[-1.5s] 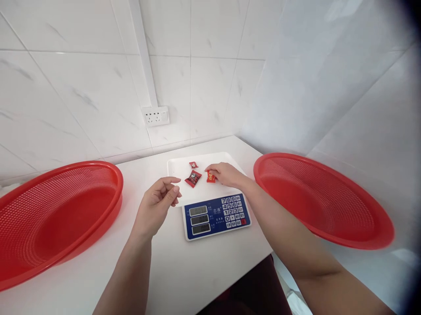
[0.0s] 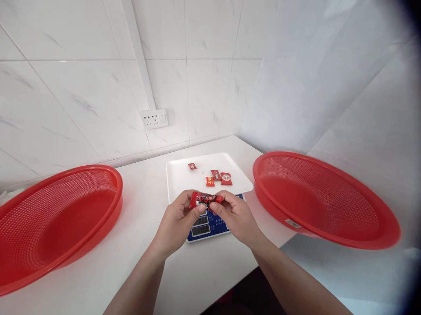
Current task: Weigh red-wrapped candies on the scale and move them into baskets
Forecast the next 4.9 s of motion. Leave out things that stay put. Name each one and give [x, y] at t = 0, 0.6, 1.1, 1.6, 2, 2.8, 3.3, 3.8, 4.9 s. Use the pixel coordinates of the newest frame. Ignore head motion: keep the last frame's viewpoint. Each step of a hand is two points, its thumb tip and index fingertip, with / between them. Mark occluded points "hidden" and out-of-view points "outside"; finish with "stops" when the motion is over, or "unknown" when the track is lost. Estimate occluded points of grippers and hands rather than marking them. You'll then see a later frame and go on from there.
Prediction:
dark red candy packet with black-and-white logo: [205, 200] [207, 209] [210, 214] [198, 201] [158, 188] [179, 195] [151, 195] [156, 195] [208, 227]
small orange-red candy with yellow print: [210, 181] [210, 181] [210, 181] [210, 181] [210, 181] [192, 186] [153, 187] [156, 185] [218, 225]
small red candy with white label: [192, 165] [192, 165] [192, 165] [192, 165] [192, 165] [192, 165] [192, 166] [209, 181] [206, 185]
left hand: [204, 203]/[203, 194] [201, 201]/[203, 210] [204, 202]/[207, 211] [196, 192]/[203, 196] [153, 177]/[159, 176] [179, 184]/[183, 180] [151, 180]/[153, 175] [154, 181]/[157, 175] [224, 231]/[224, 232]
right hand: [210, 201]/[215, 205] [213, 208]/[220, 217] [213, 219]/[219, 227] [210, 201]/[208, 211] [215, 183]/[206, 178] [193, 194]/[185, 175] [195, 169]/[191, 166] [214, 176]/[206, 173] [219, 226]/[222, 233]

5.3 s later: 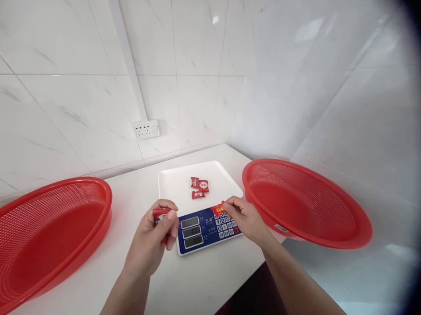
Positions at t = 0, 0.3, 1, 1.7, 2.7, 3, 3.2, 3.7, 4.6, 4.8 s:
dark red candy packet with black-and-white logo: [161, 214] [133, 217] [132, 218] [176, 219] hidden hidden hidden hidden [157, 218] [152, 209]
small orange-red candy with yellow print: [218, 210] [219, 188] [215, 187] [211, 186] stops
red candy with pale picture: [195, 182] [195, 182] [195, 182] [203, 218] [225, 274] [222, 267] [222, 265] [217, 260] [203, 202] [201, 199]
left hand: [177, 209]/[176, 214] [138, 198]/[140, 202] [136, 200]/[140, 199] [188, 223]/[187, 219] [224, 282]/[216, 287] [231, 284]/[216, 287] [233, 287]/[218, 287] [223, 272]/[214, 282] [154, 201]/[160, 200] [153, 203]/[153, 200]
right hand: [223, 202]/[229, 214] [222, 182]/[225, 192] [203, 176]/[205, 178] [199, 219]/[205, 219] [232, 295]/[240, 286] [229, 277]/[238, 291] [230, 276]/[237, 290] [227, 273]/[228, 275] [209, 189]/[216, 196] [206, 182]/[209, 181]

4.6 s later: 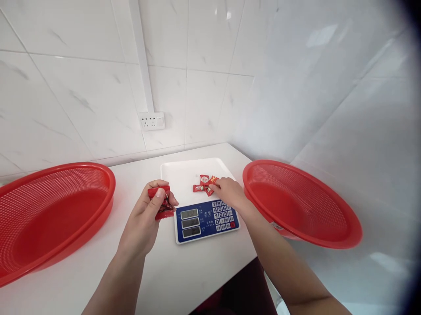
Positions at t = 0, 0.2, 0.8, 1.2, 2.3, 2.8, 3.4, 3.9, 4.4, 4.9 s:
dark red candy packet with black-and-white logo: [162, 202] [157, 194] [168, 194] [169, 200] [176, 213] [163, 213] [171, 214] [175, 216] [175, 217] [174, 202]
red candy with round white label: [204, 179] [204, 179] [200, 173] [189, 194] [198, 202] [192, 216] [202, 214] [204, 215] [204, 209] [213, 207]
left hand: [161, 186]/[166, 187] [159, 189]/[159, 186] [175, 194]/[171, 186] [182, 195]/[176, 192] [192, 210]/[188, 198] [180, 201]/[174, 196] [187, 210]/[179, 198] [189, 211]/[186, 198] [194, 210]/[187, 198] [183, 197]/[181, 196]
right hand: [211, 183]/[217, 191] [207, 176]/[210, 176] [199, 172]/[198, 167] [196, 188]/[191, 181] [201, 197]/[194, 202] [201, 220]/[192, 223] [208, 203]/[212, 217] [209, 203]/[214, 217] [205, 205]/[213, 213] [214, 204]/[219, 211]

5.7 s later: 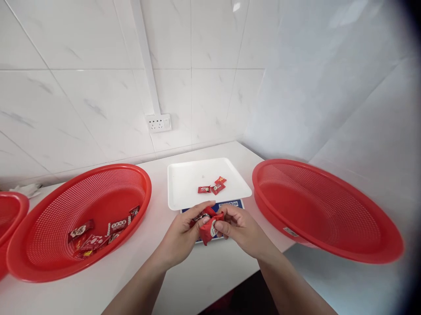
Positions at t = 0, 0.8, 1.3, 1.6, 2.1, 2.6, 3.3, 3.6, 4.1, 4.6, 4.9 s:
dark red candy packet with black-and-white logo: [205, 214] [208, 214] [178, 192] [169, 187] [167, 187] [166, 187] [171, 189] [174, 190] [192, 198] [210, 216] [211, 222]
small orange-red candy with yellow print: [220, 180] [220, 180] [220, 180] [220, 180] [220, 180] [220, 180] [219, 182] [222, 182] [228, 196] [233, 208] [234, 211]
red candy with pale picture: [218, 188] [218, 188] [218, 188] [218, 188] [216, 190] [214, 191] [204, 192] stops
red candy with round white label: [212, 228] [214, 227] [219, 205] [215, 177] [209, 175] stops
left hand: [208, 216]/[215, 203] [204, 212]/[207, 205] [169, 193]/[171, 185] [162, 190]/[163, 182] [159, 189]/[159, 181] [158, 189]/[156, 179] [161, 191]/[161, 180] [164, 191]/[163, 181] [187, 200]/[186, 187] [207, 224]/[210, 213] [206, 221]/[200, 241]
right hand: [213, 221]/[217, 225] [217, 220]/[223, 226] [222, 202]/[227, 210] [218, 177]/[219, 182] [205, 189]/[202, 186] [216, 189]/[211, 185] [223, 185]/[216, 180] [225, 185]/[219, 180] [221, 198]/[223, 197] [214, 209]/[225, 218] [214, 214]/[227, 223]

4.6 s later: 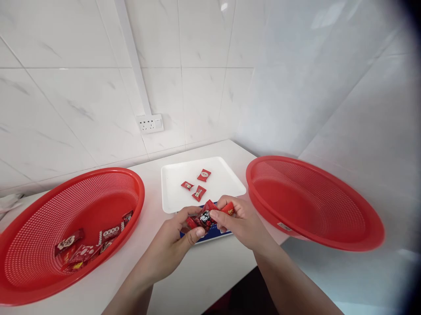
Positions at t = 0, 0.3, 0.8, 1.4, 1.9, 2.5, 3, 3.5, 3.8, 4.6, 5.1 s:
dark red candy packet with black-and-white logo: [205, 218] [207, 225] [207, 226] [207, 220] [200, 222] [165, 205] [165, 203] [180, 201] [194, 173] [196, 178] [196, 178]
small orange-red candy with yellow print: [228, 209] [229, 212] [231, 211] [235, 210] [226, 216] [212, 185] [214, 185] stops
left hand: [202, 227]/[205, 215] [201, 224]/[195, 245] [204, 230]/[196, 244] [198, 221]/[203, 239] [205, 224]/[210, 221] [164, 196]/[169, 195] [164, 195]/[169, 194] [184, 195]/[181, 188] [197, 171]/[196, 166] [215, 215]/[214, 210] [223, 285]/[229, 279]
right hand: [209, 211]/[221, 220] [209, 216]/[222, 225] [213, 214]/[219, 225] [216, 211]/[217, 219] [208, 219]/[213, 223] [211, 180]/[208, 173] [205, 175]/[202, 170] [223, 187]/[217, 184] [252, 223]/[244, 221] [302, 240]/[293, 231] unknown

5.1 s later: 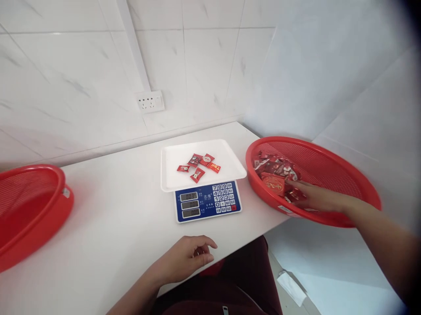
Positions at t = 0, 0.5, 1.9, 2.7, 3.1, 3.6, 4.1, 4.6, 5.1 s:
red candy with pale picture: [197, 175] [197, 175] [197, 175] [197, 175] [197, 175] [197, 175] [197, 175] [198, 175] [188, 169]
large red packet with gold edges: hidden hidden [194, 231] [212, 253] [211, 249] [210, 241] [220, 237] stops
red packet with pale lettering: hidden hidden [226, 214] [207, 172] stops
left hand: [212, 255]/[218, 251] [210, 245]/[213, 240] [199, 228]/[202, 235] [215, 262]/[211, 262] [211, 250]/[204, 259] [207, 238]/[199, 248] [182, 176]/[187, 174] [199, 174]/[202, 172] [188, 169]/[188, 162]

